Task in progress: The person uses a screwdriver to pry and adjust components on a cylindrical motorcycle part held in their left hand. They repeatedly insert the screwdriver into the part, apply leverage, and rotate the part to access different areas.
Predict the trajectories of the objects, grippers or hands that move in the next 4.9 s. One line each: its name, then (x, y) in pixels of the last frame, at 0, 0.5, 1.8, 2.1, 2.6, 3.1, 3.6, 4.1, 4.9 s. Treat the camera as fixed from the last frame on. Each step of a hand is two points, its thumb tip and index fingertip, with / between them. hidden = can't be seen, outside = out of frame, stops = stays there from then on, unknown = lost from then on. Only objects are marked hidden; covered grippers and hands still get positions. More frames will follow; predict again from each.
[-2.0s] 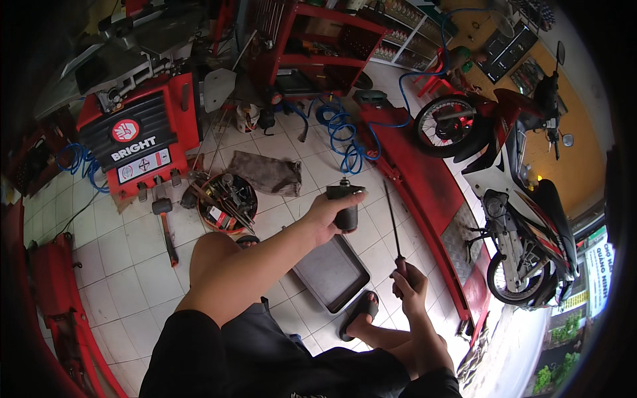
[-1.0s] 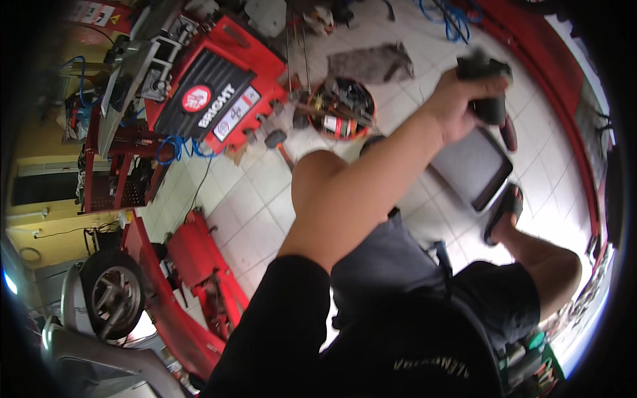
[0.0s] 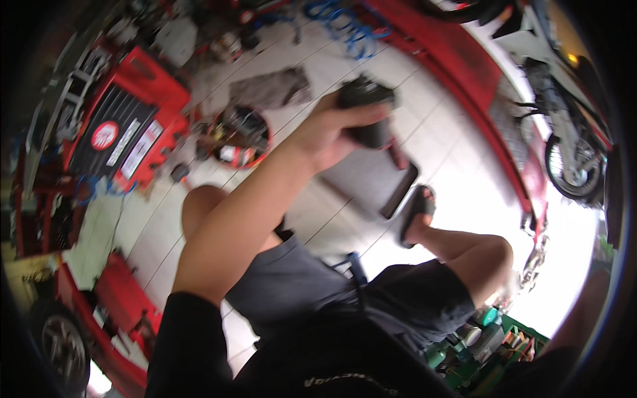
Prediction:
dark cylindrical starter motor: (366, 111) (374, 113) (368, 109) (343, 96) (342, 94) (338, 93) (340, 92) (336, 95) (312, 79)
long red-handled screwdriver: (376, 119) (377, 95) (385, 94) (410, 166) (373, 175) (375, 173) (370, 170) (418, 171) (358, 189)
left hand: (382, 110)/(387, 108) (380, 113)/(384, 100) (334, 99)/(386, 84) (290, 66)/(352, 67) (295, 66)/(348, 61) (288, 63)/(348, 55) (287, 61)/(351, 51) (283, 51)/(369, 47) (253, 53)/(321, 38)
right hand: (412, 236)/(415, 190) (410, 240)/(412, 195) (398, 164)/(394, 158) (407, 216)/(382, 222) (382, 223)/(365, 234) (386, 221)/(368, 230) (388, 219)/(367, 230) (401, 232)/(395, 206) (388, 243)/(358, 243)

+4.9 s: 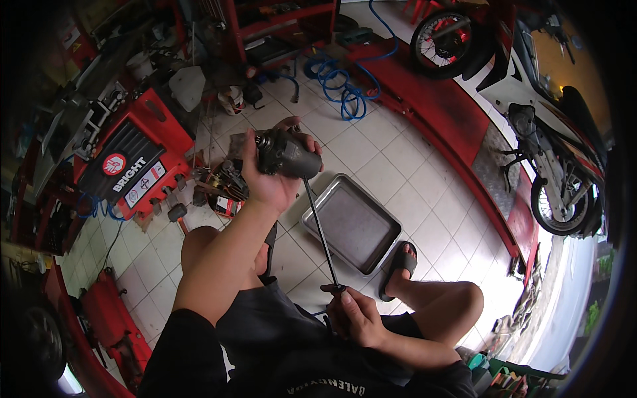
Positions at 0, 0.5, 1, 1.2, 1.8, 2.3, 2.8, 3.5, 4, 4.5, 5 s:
left hand: (243, 130)/(299, 118) (253, 130)/(305, 125) (254, 129)/(303, 127) (248, 129)/(297, 129) (246, 131)/(285, 133) (247, 130)/(290, 134) stops
right hand: (348, 293)/(324, 292) (351, 292)/(330, 293) (354, 289)/(335, 291) stops

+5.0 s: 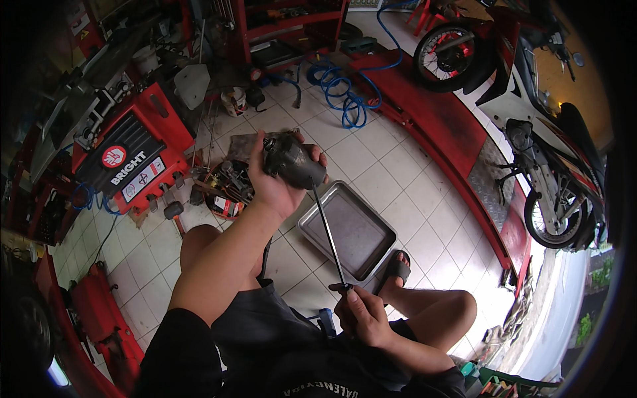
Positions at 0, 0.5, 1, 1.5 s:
dark cylindrical starter motor: (294, 161) (305, 169) (308, 174) (311, 184)
left hand: (254, 133)/(301, 140) (269, 138)/(313, 147) (276, 141)/(315, 154) (277, 146)/(326, 164)

